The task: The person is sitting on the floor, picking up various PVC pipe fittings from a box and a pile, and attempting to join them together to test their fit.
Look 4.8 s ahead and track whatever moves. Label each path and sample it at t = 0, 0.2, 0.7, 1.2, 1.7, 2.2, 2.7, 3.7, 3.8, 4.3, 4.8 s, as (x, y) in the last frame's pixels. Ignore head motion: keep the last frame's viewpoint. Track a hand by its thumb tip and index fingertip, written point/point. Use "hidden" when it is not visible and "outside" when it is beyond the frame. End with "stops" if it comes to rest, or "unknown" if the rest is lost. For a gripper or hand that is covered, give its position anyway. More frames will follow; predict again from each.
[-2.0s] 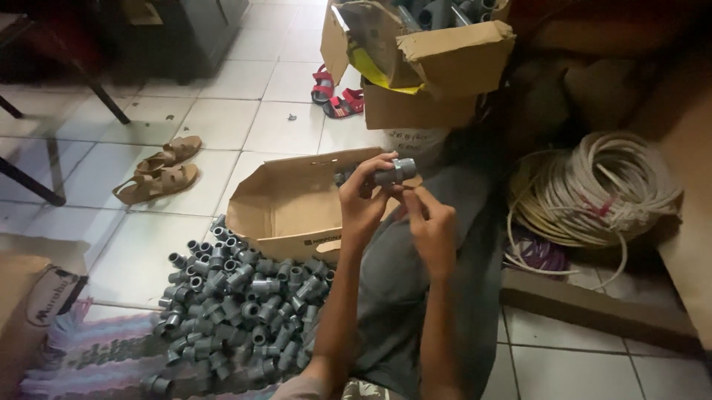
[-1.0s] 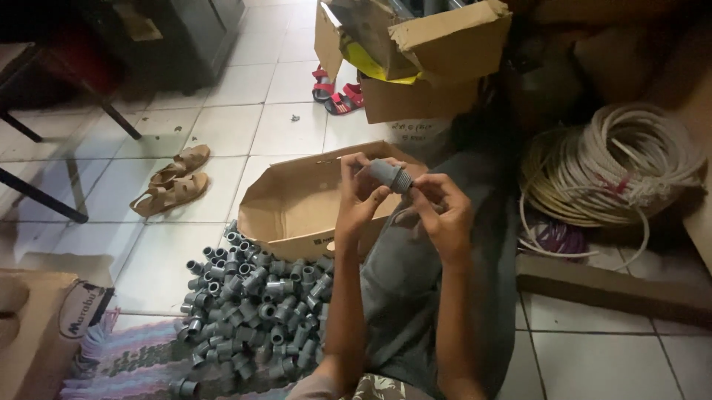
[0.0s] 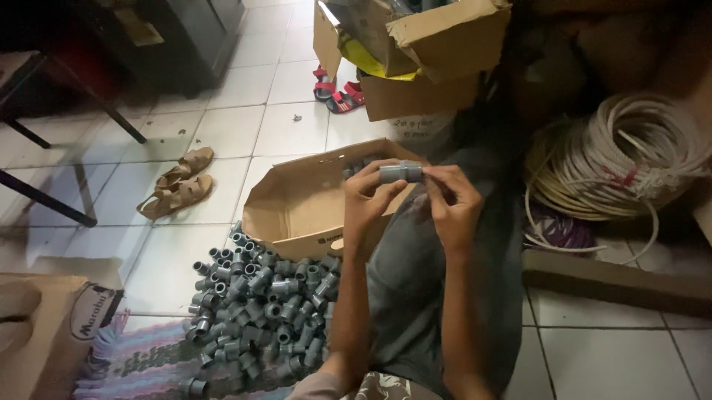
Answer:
gray threaded PVC adapter: (400, 173) (406, 171) (398, 172) (415, 171) (415, 178) (418, 178) (407, 172) (412, 171) (412, 170) (413, 171) (418, 171)
mauve-brown cloth rag: (422, 206) (431, 209) (408, 213) (431, 212) (422, 214) (420, 213) (412, 211) (430, 206) (431, 205) (422, 205) (422, 207)
left hand: (409, 180)/(409, 176) (415, 180)/(412, 173) (406, 179)/(401, 170) (426, 183)/(415, 166) (425, 193)/(398, 193) (411, 195)/(403, 198) (400, 184)/(394, 193) (414, 178)/(412, 162) (414, 177)/(412, 162) (408, 178)/(408, 169) (415, 179)/(403, 179)
right hand: (423, 176)/(420, 172) (430, 175)/(430, 169) (418, 181)/(406, 184) (428, 179)/(433, 174) (426, 178)/(429, 162) (434, 173)/(426, 158) (423, 172)/(420, 149) (415, 183)/(421, 160) (417, 182)/(421, 159) (420, 180)/(423, 157) (430, 173)/(427, 158)

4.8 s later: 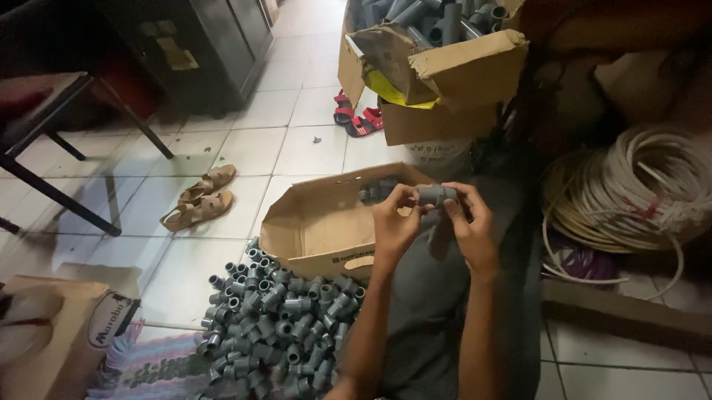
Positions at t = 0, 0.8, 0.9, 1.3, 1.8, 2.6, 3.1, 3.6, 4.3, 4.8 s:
gray threaded PVC adapter: (435, 196) (451, 197) (450, 199) (446, 207) (446, 210) (448, 195) (403, 194) (347, 193) hidden hidden
gray threaded PVC adapter: (366, 194) (366, 194) (366, 194) (366, 194) (366, 194) (366, 194) (366, 194) (366, 194) (366, 194) (382, 182)
mauve-brown cloth rag: (438, 231) (454, 230) (454, 231) (457, 228) (436, 216) (343, 214) (405, 233) (406, 253) (468, 222) (468, 210)
left hand: (432, 204)/(420, 202) (437, 208)/(437, 202) (439, 210)/(438, 206) (423, 200)/(423, 208) (375, 186)/(376, 196) (382, 190)/(385, 182) (387, 199)/(392, 181) (336, 201)/(328, 185) (312, 265)/(325, 250) (383, 187)/(378, 188)
right hand: (447, 199)/(444, 184) (463, 199)/(459, 182) (463, 201)/(459, 184) (458, 215)/(459, 197) (447, 221)/(457, 204) (450, 209)/(464, 189) (404, 222)/(404, 203) (404, 223)/(402, 215) (489, 200)/(470, 192) (485, 188)/(479, 180)

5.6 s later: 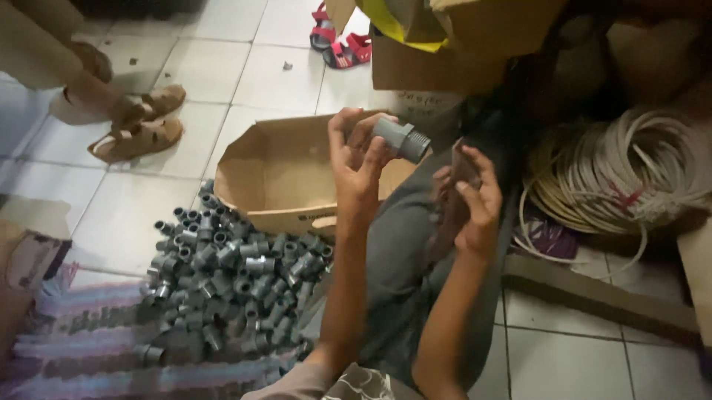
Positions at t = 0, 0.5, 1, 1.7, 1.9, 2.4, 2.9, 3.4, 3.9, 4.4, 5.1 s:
gray threaded PVC adapter: (402, 139) (412, 178) (425, 208) (430, 214) (429, 211) (426, 194) (431, 191) (428, 197) (441, 197) (458, 208) (433, 191)
mauve-brown cloth rag: (454, 200) (450, 229) (469, 240) (434, 253) (436, 254) (440, 233) (447, 233) (435, 243) (430, 236) (442, 247) (455, 205)
left hand: (382, 137)/(355, 107) (387, 170)/(368, 145) (411, 209)/(395, 195) (421, 217)/(416, 208) (419, 223)/(412, 214) (415, 193)/(405, 194) (419, 199)/(413, 189) (414, 202)/(412, 196) (429, 217)/(409, 216) (430, 241)/(419, 232) (430, 200)/(432, 175)
right hand: (459, 183)/(468, 148) (445, 202)/(449, 186) (454, 215)/(455, 214) (451, 223)/(426, 219) (451, 214)/(427, 219) (443, 210)/(463, 186) (461, 202)/(459, 198) (449, 221)/(435, 203) (453, 203)/(461, 178) (485, 210)/(470, 190) (439, 194)/(462, 167)

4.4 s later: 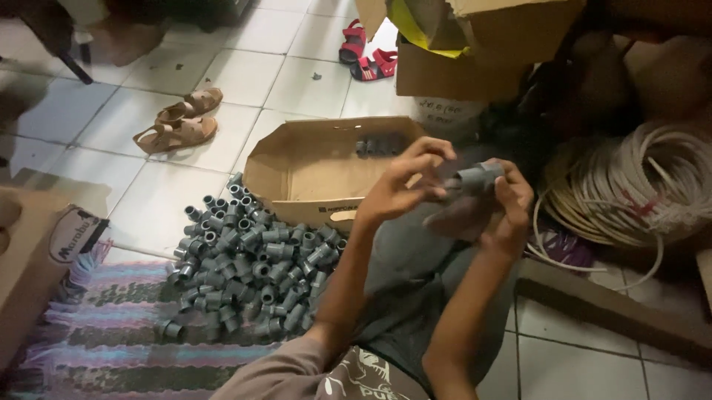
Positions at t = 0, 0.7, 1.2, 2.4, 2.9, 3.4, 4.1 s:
gray threaded PVC adapter: (476, 179) (453, 162) (433, 125) hidden (469, 167) (480, 161) (466, 162)
mauve-brown cloth rag: (459, 217) (473, 177) (446, 137) (474, 169) (492, 163) (511, 159) (484, 139)
left hand: (450, 197)/(440, 191) (450, 174)/(453, 153) (426, 134)/(443, 136) (458, 163)/(465, 178) (463, 178)/(463, 206) (454, 198)/(451, 222) (466, 185)/(464, 162)
right hand: (501, 180)/(488, 165) (458, 164)/(481, 140) (439, 178)/(430, 150) (477, 162)/(486, 149) (494, 150)/(471, 150) (499, 154)/(483, 144) (485, 159)/(474, 145)

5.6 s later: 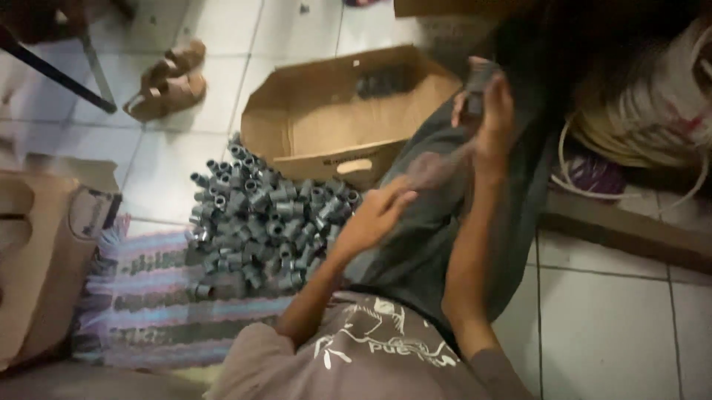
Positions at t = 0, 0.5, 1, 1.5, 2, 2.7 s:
mauve-brown cloth rag: (434, 169) (336, 149) (331, 128) (402, 110) (426, 74) (425, 119)
left hand: (411, 195)/(422, 183) (325, 161)/(326, 145) (332, 138)/(332, 129) (380, 92)/(387, 87) (412, 73)/(409, 72) (363, 81)/(354, 88)
right hand: (497, 80)/(474, 62) (314, 207)/(319, 199) (361, 114)/(337, 129) (430, 90)/(432, 91) (450, 74)/(451, 61) (440, 116)/(428, 112)

